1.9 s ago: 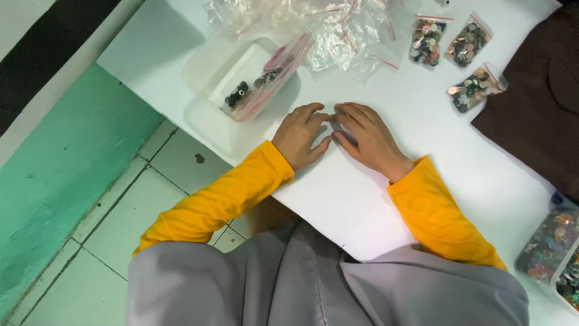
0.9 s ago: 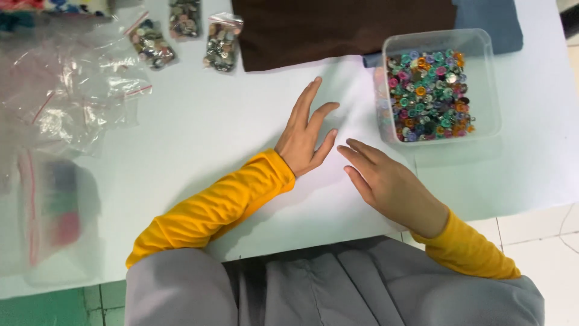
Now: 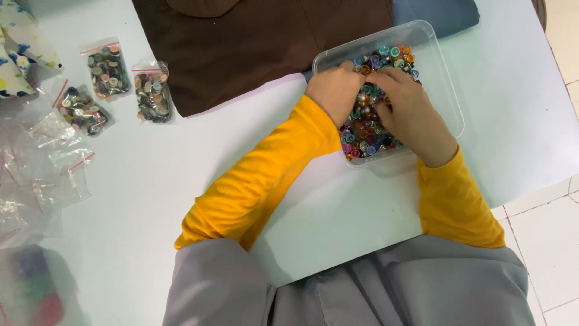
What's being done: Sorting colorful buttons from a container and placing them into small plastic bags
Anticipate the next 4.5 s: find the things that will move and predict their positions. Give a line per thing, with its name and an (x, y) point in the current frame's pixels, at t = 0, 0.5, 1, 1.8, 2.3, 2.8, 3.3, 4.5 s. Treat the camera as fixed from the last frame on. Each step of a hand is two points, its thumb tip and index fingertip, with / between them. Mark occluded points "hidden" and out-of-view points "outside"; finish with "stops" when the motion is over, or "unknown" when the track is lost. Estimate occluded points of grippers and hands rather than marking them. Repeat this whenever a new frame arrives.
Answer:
purple button: hidden hidden hidden hidden hidden hidden (242, 137) (230, 147)
left hand: (344, 86)/(357, 87) (366, 82)/(371, 66) (371, 114)/(366, 89) (354, 72)/(358, 66) (346, 67)/(355, 59) (275, 93)/(279, 89) (234, 143)/(234, 137) (234, 155)/(224, 137)
right hand: (387, 102)/(367, 78) (388, 83)/(379, 62) (398, 81)/(381, 61) (381, 87)/(367, 81) (361, 107)/(349, 94) (376, 85)/(367, 72) (266, 176)/(255, 182) (259, 141)/(244, 134)

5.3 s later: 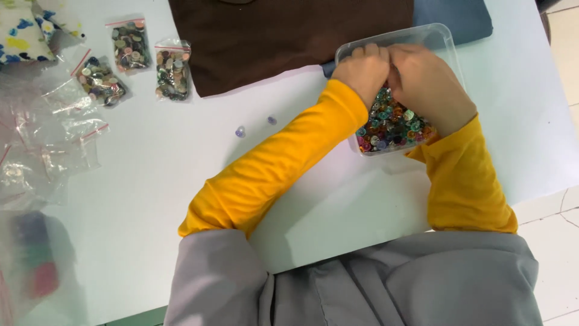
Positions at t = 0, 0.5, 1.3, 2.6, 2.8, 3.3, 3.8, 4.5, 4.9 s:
purple button: hidden hidden (213, 129) (174, 148) hidden hidden hidden hidden hidden
left hand: (374, 62)/(377, 59) (359, 81)/(374, 62) (210, 128)/(207, 124) (176, 152)/(178, 142) (176, 151)/(172, 132) (208, 155)/(194, 135) (212, 150)/(200, 127) (183, 150)/(179, 134) (214, 172)/(208, 152)
right hand: (392, 70)/(391, 71) (391, 67)/(389, 63) (277, 167)/(270, 160) (263, 125)/(254, 119) (267, 120)/(259, 118) (237, 142)/(235, 129) (239, 134)/(236, 124) (267, 123)/(260, 115) (288, 160)/(284, 143)

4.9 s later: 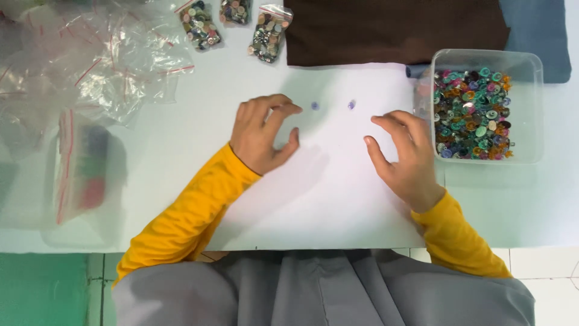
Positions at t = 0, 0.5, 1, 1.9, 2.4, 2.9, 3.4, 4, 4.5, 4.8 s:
purple button: hidden hidden hidden hidden hidden (318, 122) (315, 111) stops
left hand: (294, 131)/(299, 109) (455, 93)/(455, 86) (429, 102)/(446, 94) (453, 100)/(469, 85) (491, 76)/(497, 69) (320, 124)/(315, 119) (316, 115)/(307, 112) (444, 125)/(458, 117) (445, 112)/(435, 122) (439, 99)/(443, 108)
right hand: (368, 137)/(373, 119) (470, 107)/(484, 77) (479, 99)/(476, 81) (489, 90)/(490, 86) (526, 72)/(528, 73) (354, 131)/(352, 133) (351, 109)/(361, 95) (475, 117)/(474, 103) (436, 135)/(442, 131) (454, 118)/(458, 113)

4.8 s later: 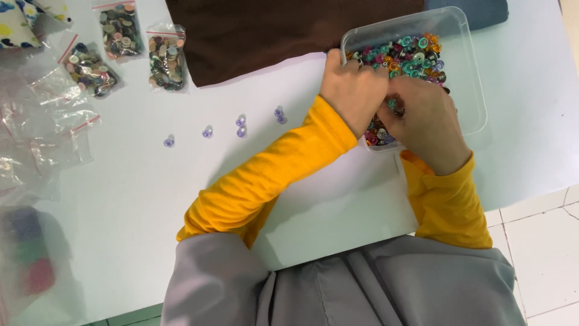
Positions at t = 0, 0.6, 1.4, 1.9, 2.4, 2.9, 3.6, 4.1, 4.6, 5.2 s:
purple button: hidden (204, 148) (177, 159) (174, 156) stops
purple button: hidden hidden hidden hidden hidden hidden hidden hidden (333, 94) (113, 159)
left hand: (364, 87)/(371, 96) (202, 154)/(203, 147) (174, 160)/(171, 158) (173, 163)/(168, 157) (247, 194)/(250, 186) (372, 128)/(380, 110) (371, 96)/(374, 106) (380, 95)/(384, 80) (331, 99)/(339, 87) (124, 158)/(118, 151)
right hand: (383, 105)/(386, 99) (298, 185)/(285, 182) (199, 154)/(194, 150) (207, 157)/(198, 153) (269, 181)/(266, 185) (405, 119)/(400, 93) (394, 113)/(398, 94) (391, 109)/(395, 106) (375, 98)/(376, 93) (162, 160)/(158, 157)

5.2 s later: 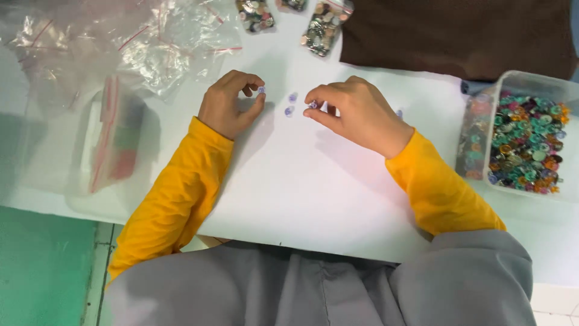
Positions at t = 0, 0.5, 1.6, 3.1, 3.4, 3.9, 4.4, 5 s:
small clear zip bag: (208, 65) (208, 65) (224, 63) (247, 73) (231, 61) (237, 69) (257, 96) (250, 77)
purple button: (261, 91) (258, 102) hidden hidden (251, 98) hidden hidden hidden
purple button: (313, 105) (269, 99) hidden hidden (258, 95) (265, 87) (272, 80) hidden
left hand: (262, 94)/(261, 85) (265, 105)/(259, 97) (216, 80)/(200, 55) (272, 80)/(245, 51) (252, 64)/(209, 28) (210, 51)/(257, 34) (265, 101)/(289, 89) (230, 51)/(277, 50)
right hand: (312, 110)/(311, 105) (269, 102)/(268, 97) (251, 74)/(248, 81) (257, 77)/(252, 72) (276, 60)/(265, 52) (267, 90)/(256, 86) (272, 77)/(260, 73) (302, 98)/(285, 91)

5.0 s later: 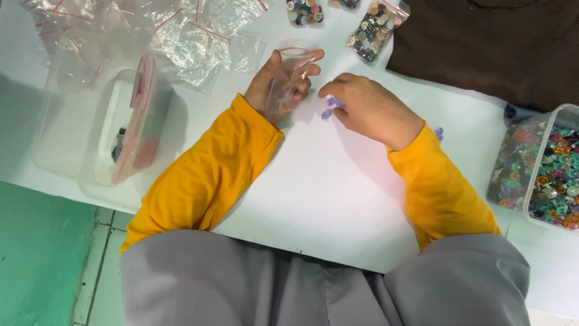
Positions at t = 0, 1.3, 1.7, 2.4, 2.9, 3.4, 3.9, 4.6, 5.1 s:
small clear zip bag: (288, 80) (294, 81) (283, 66) (321, 105) (379, 120) (364, 104) (361, 103) (373, 135) (373, 126)
purple button: (401, 123) (401, 123) (401, 123) hidden hidden hidden (401, 150) (406, 124) hidden
left hand: (276, 52)/(321, 54) (278, 55)/(324, 48) (260, 35)/(304, 29) (311, 94)/(349, 86) (380, 108)/(404, 108) (356, 81)/(392, 86) (364, 99)/(380, 72) (386, 165)/(405, 116) (379, 113)/(397, 98)
right hand: (340, 108)/(322, 98) (346, 76)/(342, 63) (328, 118)/(330, 126) (395, 99)/(396, 95) (445, 107)/(434, 105) (395, 140)/(386, 136) (403, 153)/(402, 153) (408, 124)/(404, 121) (465, 106)/(465, 104)

